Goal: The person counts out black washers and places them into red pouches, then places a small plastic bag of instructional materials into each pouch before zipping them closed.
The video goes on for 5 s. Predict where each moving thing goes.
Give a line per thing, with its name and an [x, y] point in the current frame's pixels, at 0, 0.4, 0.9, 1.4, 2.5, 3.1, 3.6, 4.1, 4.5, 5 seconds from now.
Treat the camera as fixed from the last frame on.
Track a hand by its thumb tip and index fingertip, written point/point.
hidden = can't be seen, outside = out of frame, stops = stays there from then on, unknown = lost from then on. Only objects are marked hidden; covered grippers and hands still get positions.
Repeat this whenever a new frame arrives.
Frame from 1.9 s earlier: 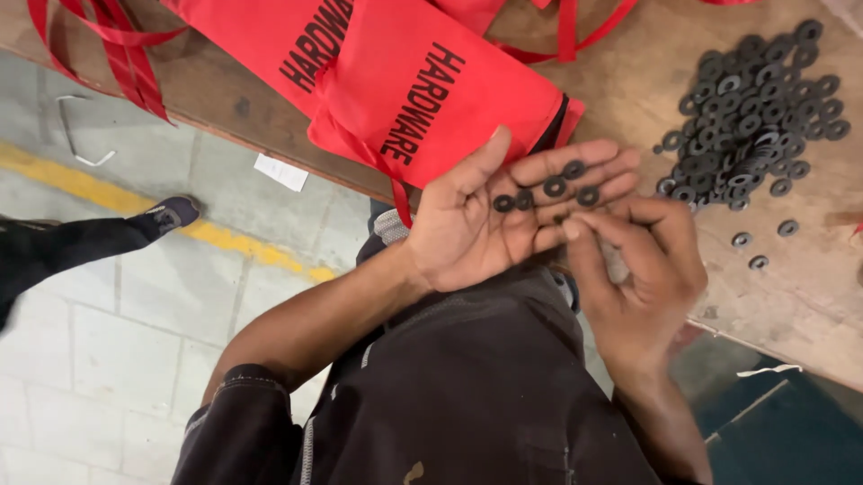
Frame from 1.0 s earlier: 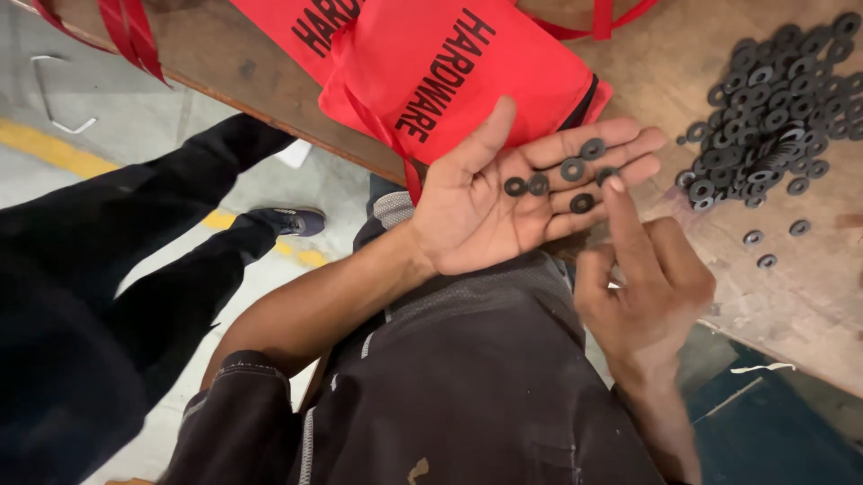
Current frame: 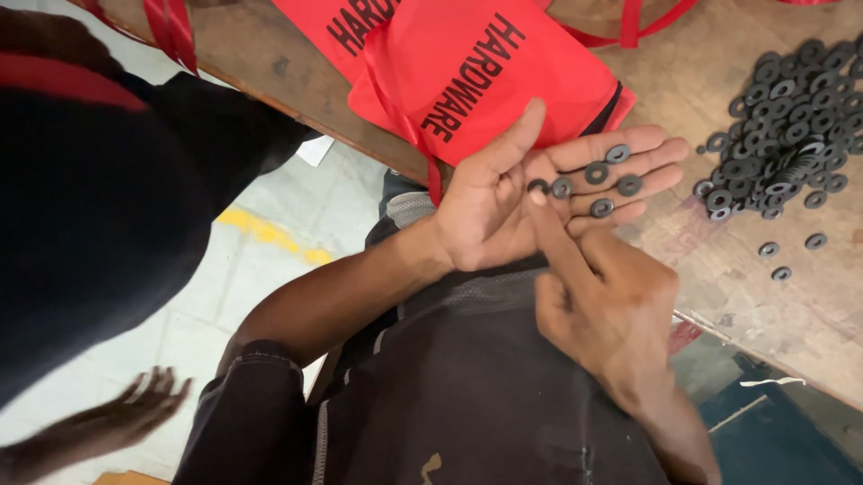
handful of six black washers: [591, 182] [610, 190] [637, 196] [662, 201] [550, 134] hidden hidden hidden hidden hidden
red HARDWARE zipper pouch: [488, 78] [488, 78] [488, 78] [476, 57] [477, 40] [473, 47] [544, 106] [583, 112] [566, 73] [566, 73]
left hand: [534, 97]/[651, 141] [545, 98]/[682, 150] [761, 242]/[754, 253] [549, 159]/[536, 98] [450, 110]/[452, 97] [410, 114]/[414, 97] [608, 176]/[620, 160] [640, 176]/[651, 150] [734, 206]/[788, 185] [732, 227]/[731, 210]
right hand: [563, 269]/[535, 201] [670, 329]/[682, 282] [692, 240]/[683, 186] [764, 191]/[678, 163] [794, 42]/[540, 41] outside/[512, 79] [793, 212]/[775, 171] outside outside outside

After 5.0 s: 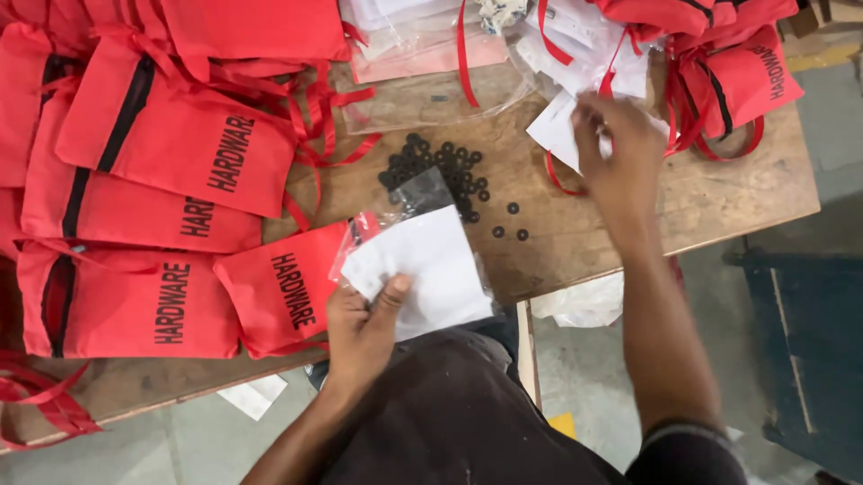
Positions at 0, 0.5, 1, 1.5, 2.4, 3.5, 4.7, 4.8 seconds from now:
red HARDWARE zipper pouch: [290, 286] [290, 286] [290, 286] [290, 286] [290, 286] [290, 286] [282, 268] [279, 269]
clear plastic bag with white paper: [415, 263] [376, 275] [380, 279] [368, 269] [357, 340] [346, 341] [349, 268] [357, 270]
clear plastic bag with printed instructions: [580, 47] [572, 6] outside [522, 191] [379, 303] [370, 326] [357, 263] [364, 266]
left hand: [406, 283]/[408, 271] [372, 284]/[378, 273] [373, 286]/[381, 275] [351, 269]/[363, 251] [333, 284]/[372, 259] [362, 320]/[357, 329] [341, 280]/[331, 290] [340, 277]/[326, 289]
right hand: [568, 122]/[576, 103] [565, 32]/[569, 4] outside [526, 157]/[500, 95] [397, 328]/[384, 336] [456, 418]/[390, 342] [398, 263]/[376, 235] [378, 279]/[367, 247]

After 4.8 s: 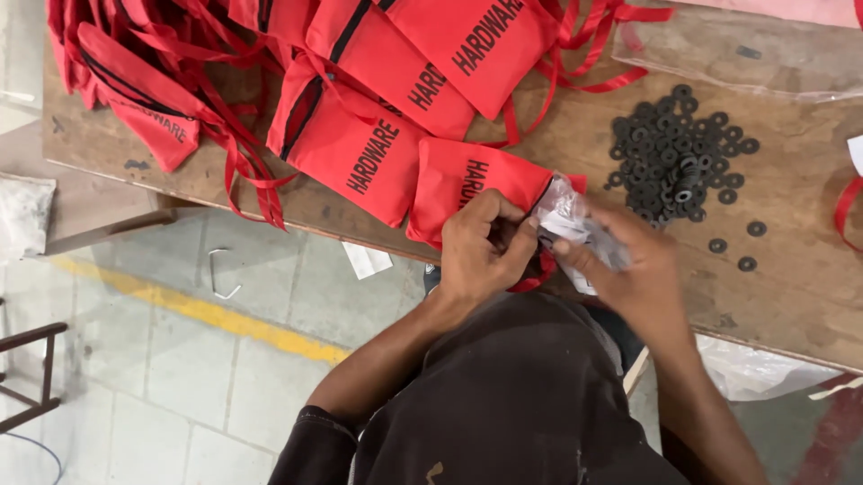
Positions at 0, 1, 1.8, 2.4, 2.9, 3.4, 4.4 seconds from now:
red HARDWARE zipper pouch: [475, 182] [474, 195] [484, 189] [507, 198] [513, 195] [494, 198] [512, 204]
clear plastic bag with white paper: [573, 229] [557, 207] hidden hidden hidden hidden hidden
clear plastic bag with printed instructions: [570, 225] [557, 207] hidden hidden hidden hidden hidden
left hand: [532, 220]/[513, 225] [532, 237]/[534, 222] [528, 236]/[531, 201] [511, 243]/[513, 195] [502, 284]/[506, 272] [512, 288]/[516, 278] [501, 295]/[507, 297]
right hand: [569, 242]/[577, 205] [551, 241]/[542, 223] [554, 249]/[537, 219] [531, 290]/[528, 262] [528, 284]/[526, 266] [519, 292]/[502, 274] [574, 213]/[576, 188]

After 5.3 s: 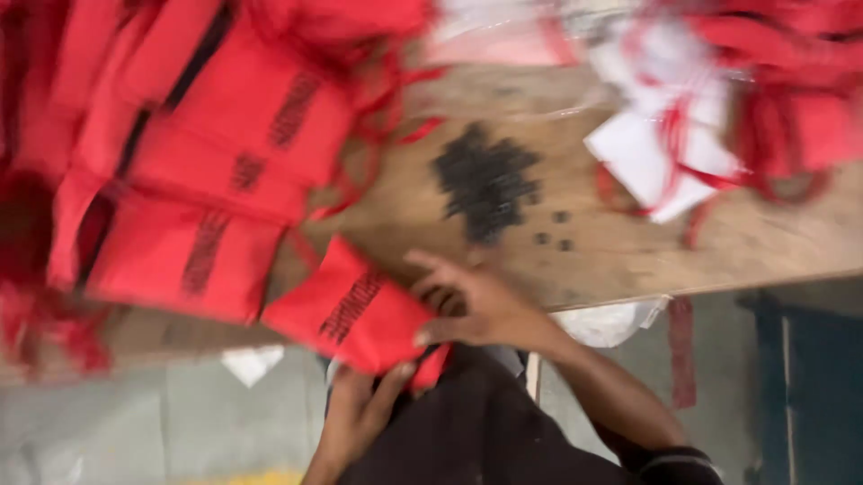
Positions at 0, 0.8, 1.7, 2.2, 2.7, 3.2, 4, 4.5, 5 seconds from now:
red HARDWARE zipper pouch: [357, 313] outside [799, 113] [799, 113] [799, 113] hidden hidden hidden hidden
red HARDWARE zipper pouch: [353, 13] [353, 13] [353, 13] [353, 13] [353, 13] [353, 13] outside [482, 150] [421, 331]
left hand: [410, 363]/[422, 365] [497, 333]/[503, 328] [466, 308]/[469, 296] [462, 297]/[464, 286] [444, 289]/[443, 279] [455, 306]/[449, 291] [451, 305]/[444, 299] [378, 287]/[409, 225] [348, 349]/[328, 297]
right hand: [430, 324]/[424, 243] outside [771, 256]/[765, 250] [726, 228]/[723, 226] [709, 221]/[711, 214] [654, 209]/[654, 189] outside [584, 187]/[528, 157] [512, 360]/[448, 252]

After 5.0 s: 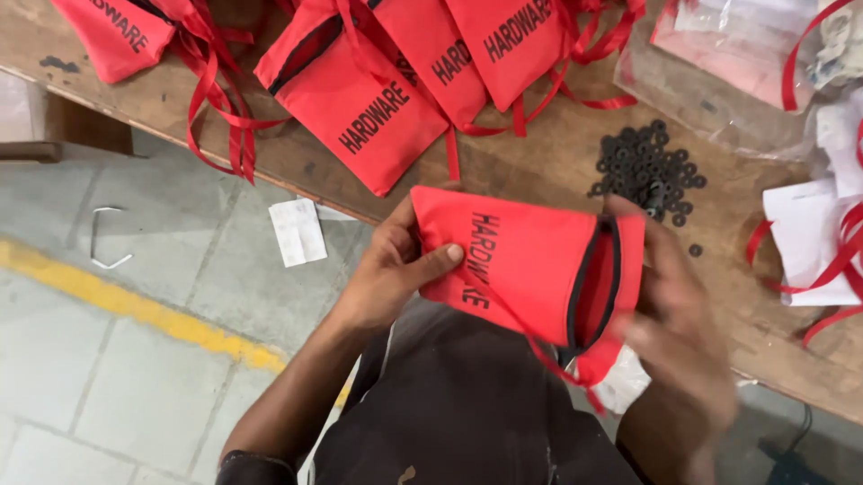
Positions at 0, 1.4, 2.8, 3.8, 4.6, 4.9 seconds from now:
red HARDWARE zipper pouch: [526, 269] [498, 181] stops
small handful of black washers: hidden hidden [586, 253] hidden [570, 243] [570, 240]
left hand: [457, 246]/[458, 194] [545, 240]/[565, 231] [537, 203]/[605, 234] unknown
right hand: [650, 327]/[612, 211] [636, 203]/[641, 193] [661, 219]/[673, 208] [720, 175]/[707, 157] [639, 204]/[635, 194] [592, 258]/[587, 244]

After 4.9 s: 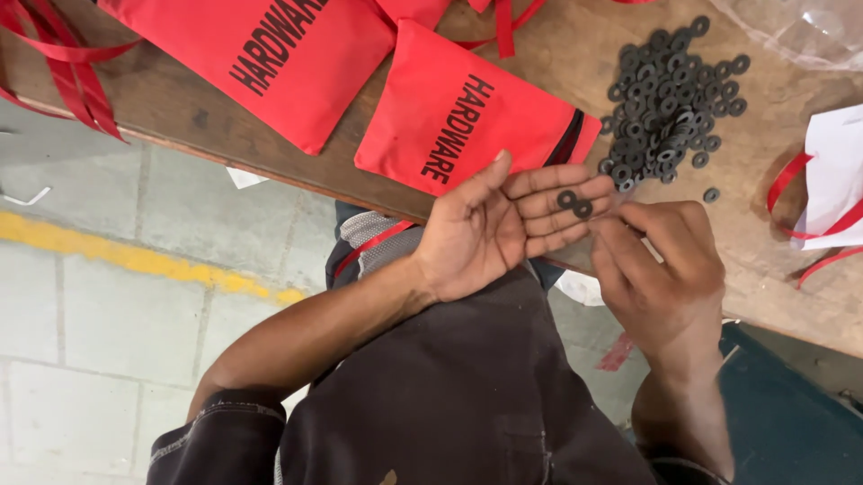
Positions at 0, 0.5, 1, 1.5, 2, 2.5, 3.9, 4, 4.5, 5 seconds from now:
left hand: [501, 148]/[588, 174] [496, 149]/[583, 173] [498, 151]/[587, 175] [497, 149]/[587, 171] [497, 147]/[586, 178] [492, 146]/[587, 172] [487, 142]/[586, 166] [486, 140]/[583, 164] [481, 135]/[582, 157] [473, 130]/[582, 157]
right hand: [602, 228]/[598, 215] [676, 175]/[669, 159] [619, 214]/[633, 188] [570, 235]/[597, 215] [573, 239]/[596, 218] [640, 239]/[663, 213] [728, 92]/[734, 98] [676, 142]/[668, 143] [648, 217]/[650, 207] [763, 92]/[763, 59]

